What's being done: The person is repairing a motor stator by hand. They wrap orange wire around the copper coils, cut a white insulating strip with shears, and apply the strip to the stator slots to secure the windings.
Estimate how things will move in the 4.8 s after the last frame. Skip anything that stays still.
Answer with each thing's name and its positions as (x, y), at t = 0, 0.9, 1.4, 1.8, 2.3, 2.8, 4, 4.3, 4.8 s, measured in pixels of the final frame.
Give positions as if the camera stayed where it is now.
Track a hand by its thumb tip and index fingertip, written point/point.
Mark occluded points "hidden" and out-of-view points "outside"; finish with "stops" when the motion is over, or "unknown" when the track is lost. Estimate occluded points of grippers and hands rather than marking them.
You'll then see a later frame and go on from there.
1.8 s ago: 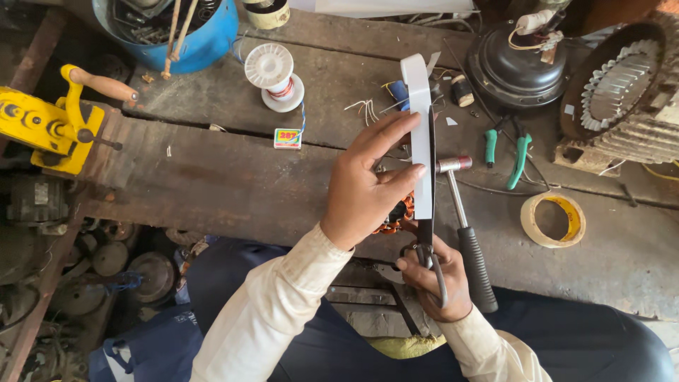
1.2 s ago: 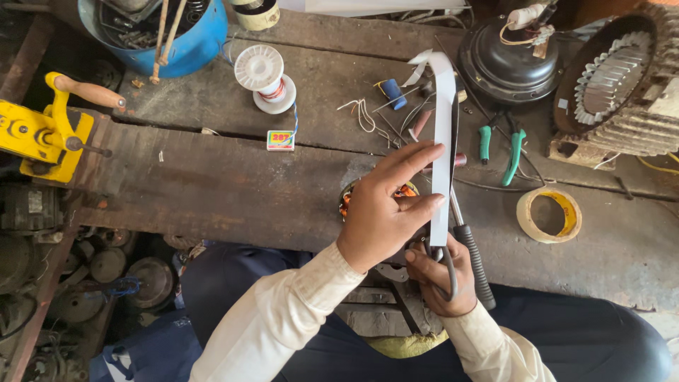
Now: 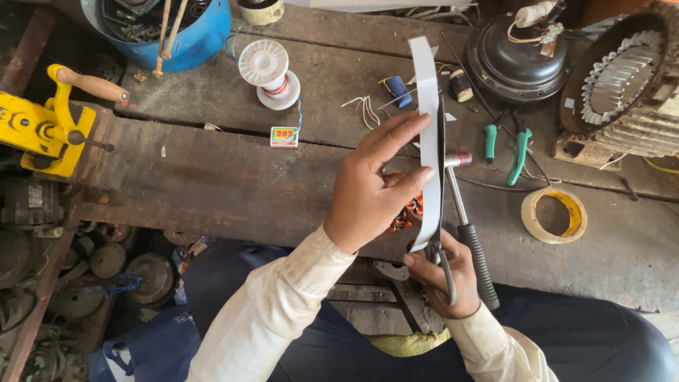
large metal shears: (440, 207) (440, 220) (446, 219) (563, 162) (613, 125) (604, 154) (451, 198) (449, 199) (445, 201)
long white insulating strip: (430, 143) (444, 166) (457, 193) (415, 134) (523, 149) (443, 91) (462, 135) stops
left hand: (427, 176)/(426, 118) (440, 142)/(439, 95) (457, 171)/(459, 123) (417, 127)/(405, 75) (494, 195)/(500, 166) (411, 112)/(426, 97) (430, 140)/(433, 128) stops
right hand: (409, 261)/(409, 233) (412, 257)/(418, 213) (416, 251)/(423, 213) (496, 215)/(530, 166) (527, 165)/(549, 149) (557, 180)/(549, 178) (425, 254)/(422, 218) stops

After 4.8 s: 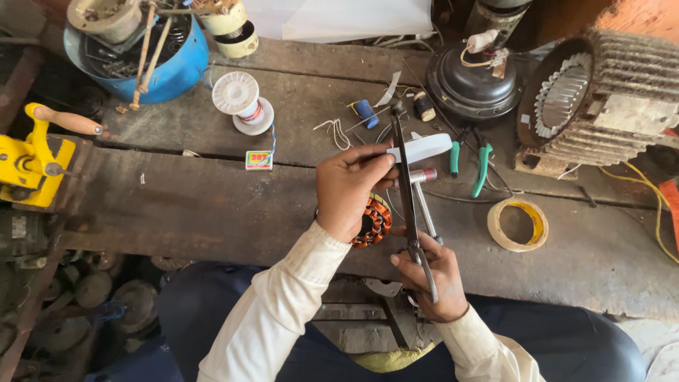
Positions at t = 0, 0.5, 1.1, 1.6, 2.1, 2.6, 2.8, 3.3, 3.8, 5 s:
large metal shears: (408, 212) (412, 211) (407, 215) (456, 180) (432, 160) (413, 149) stops
long white insulating strip: (430, 145) (461, 128) stops
small white insulation piece: hidden (391, 152) (391, 152) (351, 144) (349, 131) (382, 142) (394, 164) (391, 174) (377, 166) (378, 168)
left hand: (386, 158)/(389, 146) (384, 157)/(383, 136) (383, 155)/(385, 145) (350, 146)/(353, 126) (349, 130)/(347, 121) (373, 143)/(375, 138) (383, 166)/(384, 159) (383, 180)/(384, 171) (366, 165)/(368, 162) (373, 174)/(372, 167)
right hand: (396, 262)/(393, 234) (396, 272)/(392, 236) (395, 272)/(390, 238) (440, 223)/(461, 190) (440, 184)/(451, 154) (419, 177)/(423, 157) (396, 176)/(401, 160) (396, 184)/(401, 177) (380, 173)/(383, 159) (383, 177)/(386, 166)

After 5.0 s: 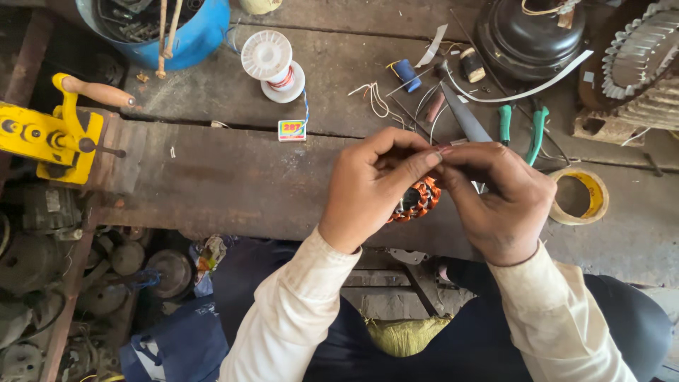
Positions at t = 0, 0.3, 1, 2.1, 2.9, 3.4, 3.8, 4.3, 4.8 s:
small white insulation piece: (439, 153) (426, 164) (422, 161) (437, 167) (429, 202) (429, 205) (432, 203) (427, 197) (428, 198)
left hand: (432, 159)/(429, 149) (421, 161)/(425, 154) (411, 160)/(411, 154) (401, 189)/(397, 173) (408, 205)/(412, 200) (411, 207)/(411, 202) (412, 210)/(413, 206) (413, 206)/(414, 198) (414, 209)/(416, 200)
right hand: (444, 163)/(452, 152) (438, 176)/(441, 167) (426, 170)/(437, 154) (444, 171)/(446, 158) (439, 208)/(435, 199) (437, 212)/(439, 203) (439, 211)/(445, 199) (437, 207)/(434, 196) (439, 209)/(434, 195)

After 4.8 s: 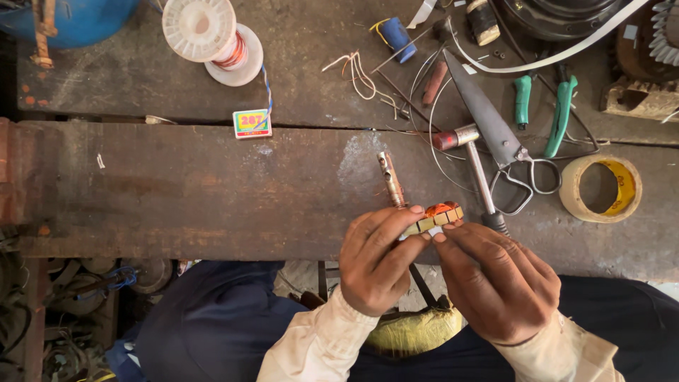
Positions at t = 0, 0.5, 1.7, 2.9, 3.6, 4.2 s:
copper-wound stator with shaft: (429, 222) (430, 221) (417, 220) (421, 225) (418, 243) (416, 241)
small white insulation piece: (435, 231) (435, 229) (428, 227) (427, 230) (436, 276) (435, 273)
left hand: (415, 237)/(419, 232) (409, 240)/(422, 230) (425, 232)/(391, 219) (427, 237)/(404, 234) (429, 271)/(401, 265) (435, 270)/(402, 269)
right hand: (449, 243)/(444, 232) (456, 239)/(443, 228) (435, 231)/(439, 206) (432, 237)/(438, 216) (432, 274)/(450, 250) (441, 267)/(453, 252)

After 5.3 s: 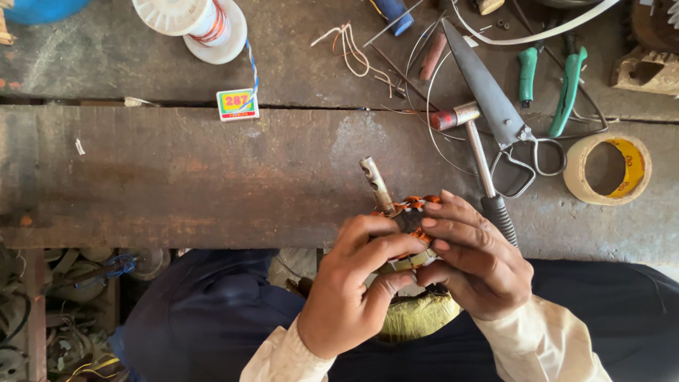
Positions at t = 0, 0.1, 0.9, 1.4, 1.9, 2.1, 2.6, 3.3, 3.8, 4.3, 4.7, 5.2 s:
large metal shears: (505, 120) (505, 120) (505, 120) (505, 120) (505, 120) (505, 120) (505, 120) (505, 120) (506, 113) (527, 102) (678, 72) (514, 132)
long white insulating strip: (547, 34) (547, 34) (547, 34) (547, 34) (547, 34) (547, 34) (547, 34) (547, 34) (547, 34) (547, 34) (547, 34) outside
copper-wound stator with shaft: (407, 236) (408, 235) (406, 231) (398, 233) (398, 234) (398, 235) (400, 233) (410, 220) (398, 211) stops
small white insulation piece: (415, 272) (415, 272) hidden hidden hidden hidden hidden (405, 218) hidden hidden hidden hidden
left hand: (411, 274)/(418, 246) (411, 279)/(415, 247) (415, 276)/(416, 246) (401, 260)/(404, 234) (403, 260)/(407, 233) (401, 259)/(406, 232) (405, 264)/(409, 237) (398, 236)/(405, 206) (379, 190)/(387, 164) (324, 136)/(321, 112) (419, 17)/outside outside
right hand: (414, 280)/(441, 247) (412, 276)/(441, 253) (423, 277)/(445, 250) (411, 262)/(429, 235) (420, 256)/(432, 236) (414, 256)/(431, 235) (419, 268)/(436, 243) (464, 227)/(487, 186) (507, 185)/(534, 150) (555, 176)/(591, 121) (663, 176)/(651, 123) (545, 212)/(500, 171)

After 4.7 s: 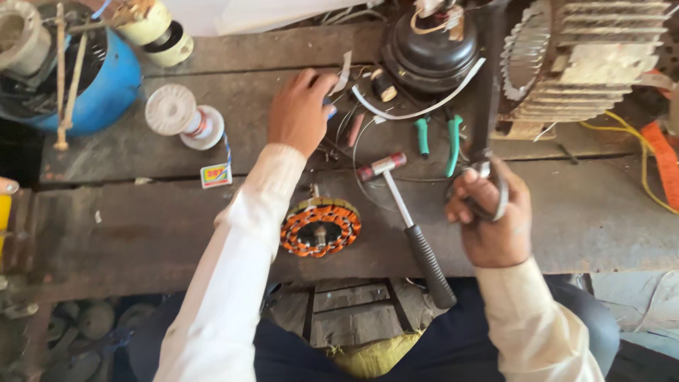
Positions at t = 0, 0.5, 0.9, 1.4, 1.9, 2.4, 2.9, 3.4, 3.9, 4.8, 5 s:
large metal shears: (484, 122) (407, 170) (371, 206) (374, 200) (374, 195) (371, 193) (375, 195) (394, 170) (402, 150) (378, 151) (378, 151)
long white insulating strip: (426, 110) (414, 83) (372, 97) (382, 120) (386, 105) (407, 103) stops
small white insulation piece: hidden hidden hidden hidden hidden (336, 116) (332, 116) (323, 120) (298, 161) (360, 246) (346, 242)
left hand: (334, 108)/(336, 83) (332, 71)/(329, 70) (310, 104)/(311, 92) (333, 128)/(336, 118) (329, 122)/(330, 112) (324, 120)/(326, 110) (322, 120)/(323, 109) (316, 125)/(314, 110) (294, 174)/(290, 158) (355, 249)/(361, 238) (343, 241)/(345, 238)
right hand: (472, 175)/(467, 149) (415, 209)/(394, 193) (386, 259)/(364, 240) (362, 266)/(359, 218) (367, 256)/(362, 211) (359, 256)/(359, 208) (367, 261)/(361, 211) (378, 236)/(386, 192) (417, 193)/(424, 158) (364, 253)/(363, 245) (352, 256)/(350, 240)

